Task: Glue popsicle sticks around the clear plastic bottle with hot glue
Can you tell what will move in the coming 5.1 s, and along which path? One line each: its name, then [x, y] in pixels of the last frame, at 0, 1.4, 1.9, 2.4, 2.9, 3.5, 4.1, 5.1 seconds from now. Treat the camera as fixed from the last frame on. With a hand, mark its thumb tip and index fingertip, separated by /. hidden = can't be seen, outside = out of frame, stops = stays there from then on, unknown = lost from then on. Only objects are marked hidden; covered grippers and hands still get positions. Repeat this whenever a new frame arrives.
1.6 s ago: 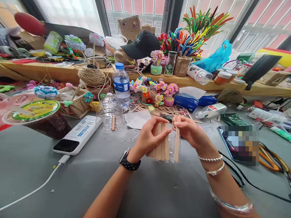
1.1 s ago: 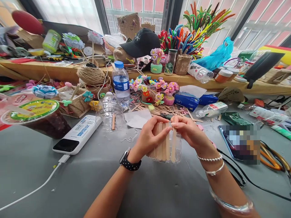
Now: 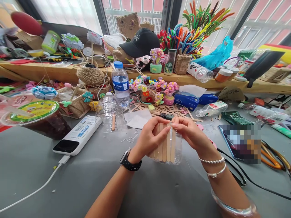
clear plastic bottle base covered with popsicle sticks: [165, 145] [165, 146] [165, 147] [166, 146] [163, 142] [163, 144] [163, 144] [164, 138]
wooden popsicle stick: [173, 145] [172, 146] [172, 146] [172, 146] [168, 141] [168, 143] [168, 143] [172, 138]
left hand: [170, 128]/[169, 125] [169, 128]/[169, 125] [168, 127]/[169, 126] [168, 127]/[168, 126] [159, 123]/[161, 119] [160, 124]/[163, 123] [160, 124]/[161, 120] [152, 116]/[156, 118]
right hand: [172, 125]/[178, 129] [172, 124]/[177, 131] [171, 124]/[177, 131] [171, 124]/[176, 131] [172, 158]/[171, 118] [164, 167]/[165, 123] [164, 166]/[166, 124] [167, 159]/[172, 118]

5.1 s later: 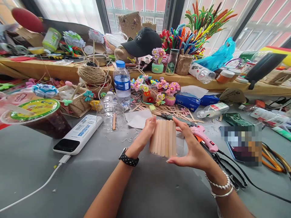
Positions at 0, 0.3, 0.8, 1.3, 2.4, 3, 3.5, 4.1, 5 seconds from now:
clear plastic bottle base covered with popsicle sticks: [165, 139] [166, 139] [167, 138] [165, 135] [166, 135] [179, 124] [177, 125] [175, 122] [170, 124]
wooden popsicle stick: [174, 139] [174, 139] [175, 141] [170, 140] [171, 140] [188, 127] [185, 129] [184, 129] hidden
left hand: [154, 116]/[157, 118] [169, 128]/[155, 116] [167, 127]/[158, 112] [169, 134]/[167, 118] [166, 131]/[168, 120] [169, 130]/[172, 119] [170, 131]/[170, 119] [169, 130]/[167, 116] [150, 117]/[166, 114]
right hand: [168, 160]/[174, 119] [167, 160]/[177, 118] [167, 161]/[176, 120] [162, 155]/[172, 123] [163, 155]/[171, 124] [173, 141]/[195, 111] [170, 146]/[199, 112] [186, 143]/[193, 114] [156, 159]/[154, 146]

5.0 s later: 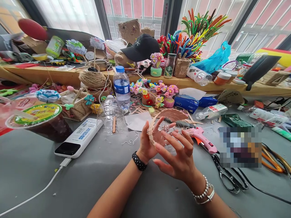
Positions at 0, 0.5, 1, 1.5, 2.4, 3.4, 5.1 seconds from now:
clear plastic bottle base covered with popsicle sticks: [169, 126] [164, 128] [165, 128] [175, 135] [162, 121] [162, 122] [153, 124]
pink hot glue gun: [200, 136] [200, 136] [200, 136] [200, 136] [200, 136] [200, 136] [192, 134]
left hand: [148, 120]/[165, 116] [151, 122]/[160, 118] [154, 122]/[157, 115] [164, 128]/[161, 115] [142, 116]/[140, 112] [113, 130]/[112, 129] unknown
right hand: [155, 161]/[152, 148] [166, 163]/[175, 129] [179, 159]/[181, 124] [198, 150]/[195, 116] [165, 121]/[164, 121] [162, 124]/[162, 122] [182, 134]/[187, 124]

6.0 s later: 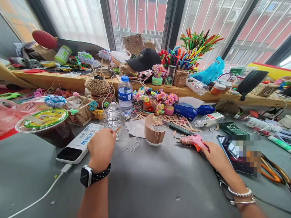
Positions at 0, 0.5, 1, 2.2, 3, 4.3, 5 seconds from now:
wooden popsicle stick: hidden [117, 131] [115, 132] [114, 133] [120, 129] [171, 143] [164, 149]
pink hot glue gun: [196, 141] [196, 132] [198, 135] stops
small metal scissors: hidden [186, 141] [186, 141] [185, 146] [184, 151] [191, 140] [185, 145]
right hand: [200, 144]/[199, 143] [200, 135]/[199, 134] [192, 144]/[191, 143] [188, 148]/[187, 147] [187, 154]/[189, 154] [188, 142]/[184, 151] [177, 147]/[180, 155]

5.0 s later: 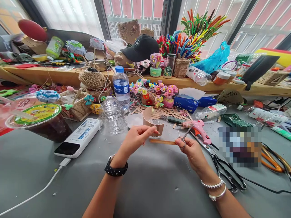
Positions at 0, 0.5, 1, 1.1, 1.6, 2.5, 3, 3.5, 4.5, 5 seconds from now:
wooden popsicle stick: [163, 142] [169, 146] [172, 144] [172, 143] [168, 134] [170, 136] stops
small metal scissors: [184, 137] [182, 138] [185, 138] [185, 138] [175, 147] stops
left hand: [157, 129]/[159, 136] [171, 148]/[167, 150] [175, 144]/[171, 151] [174, 142]/[170, 149] [167, 136]/[165, 140] [169, 138]/[166, 142] stops
right hand: [176, 140]/[179, 147] [175, 141]/[174, 147] [177, 141]/[174, 146] [178, 141]/[175, 146] [173, 156]/[171, 163] [172, 154]/[173, 163] [171, 151]/[173, 165] [170, 153]/[175, 166] [171, 151]/[177, 165] [170, 152]/[179, 163]

